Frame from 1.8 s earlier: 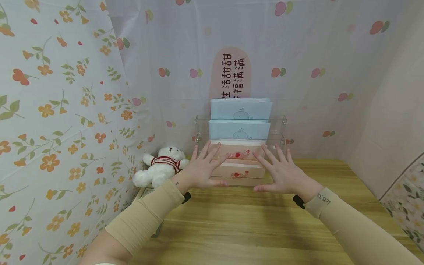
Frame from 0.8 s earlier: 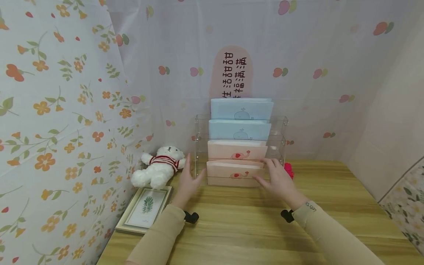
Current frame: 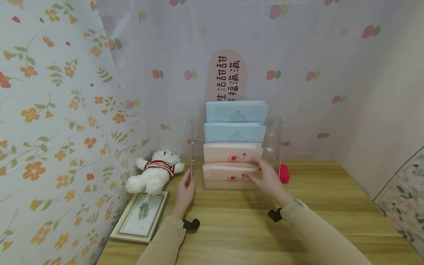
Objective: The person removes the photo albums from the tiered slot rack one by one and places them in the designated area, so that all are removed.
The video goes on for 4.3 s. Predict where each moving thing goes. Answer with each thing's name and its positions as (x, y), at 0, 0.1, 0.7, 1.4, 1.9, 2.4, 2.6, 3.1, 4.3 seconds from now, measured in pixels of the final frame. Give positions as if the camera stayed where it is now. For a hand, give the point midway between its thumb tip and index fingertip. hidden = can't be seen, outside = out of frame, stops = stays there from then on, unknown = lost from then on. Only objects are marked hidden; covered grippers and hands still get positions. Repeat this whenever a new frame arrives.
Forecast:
pink elephant photo album: (230, 177) (230, 177) (229, 176) (226, 169) (228, 190) (228, 200) (228, 201) (229, 205) (230, 208)
right hand: (250, 168) (250, 168) (245, 169) (244, 163) (245, 178) (242, 186) (243, 188) (243, 194) (254, 161)

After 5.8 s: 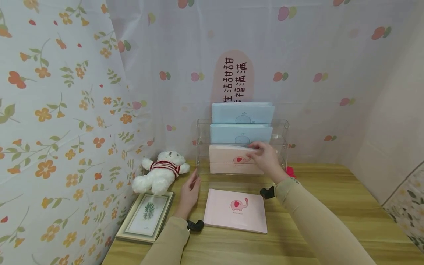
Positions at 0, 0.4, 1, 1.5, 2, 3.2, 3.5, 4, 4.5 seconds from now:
pink elephant photo album: (237, 159) (236, 159) (234, 152) (233, 180) (233, 214) (238, 247) (238, 249) stops
right hand: (250, 152) (250, 150) (252, 147) (253, 172) (252, 201) (250, 232) (249, 235) (249, 239) (248, 238)

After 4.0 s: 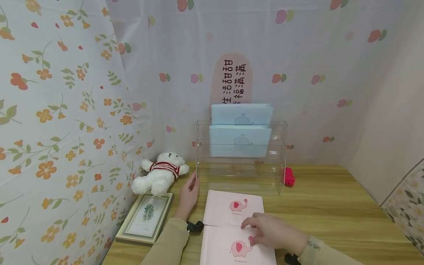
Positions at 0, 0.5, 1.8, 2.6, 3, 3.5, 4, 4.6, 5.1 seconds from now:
light blue whale photo album: (240, 141) (240, 141) (240, 141) (239, 141) (238, 141) (238, 140) (239, 134) (271, 139) (317, 154)
right hand: (248, 240) (247, 239) (268, 132) (258, 128) (252, 130) (251, 132) (257, 129) (297, 139) (348, 157)

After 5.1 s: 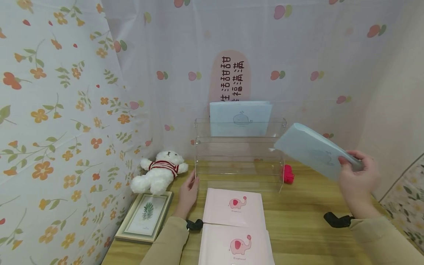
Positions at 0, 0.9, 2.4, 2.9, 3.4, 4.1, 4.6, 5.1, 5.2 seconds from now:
light blue whale photo album: (316, 152) (337, 173) (329, 187) (327, 187) stops
right hand: (346, 154) (363, 174) (359, 194) (342, 184) (299, 135) (268, 106) (262, 102) (255, 106) (255, 107)

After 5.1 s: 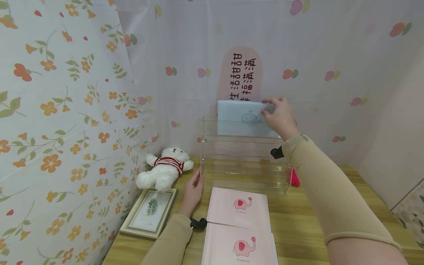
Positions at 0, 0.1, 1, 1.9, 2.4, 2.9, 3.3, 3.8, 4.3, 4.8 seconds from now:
light blue whale photo album: (248, 119) (248, 119) (249, 108) (275, 166) (292, 195) (305, 211) (310, 218) (313, 223) (313, 229) (313, 231)
right hand: (265, 105) (265, 107) (275, 103) (305, 164) (321, 194) (331, 206) (337, 212) (341, 223) (337, 230) (335, 234)

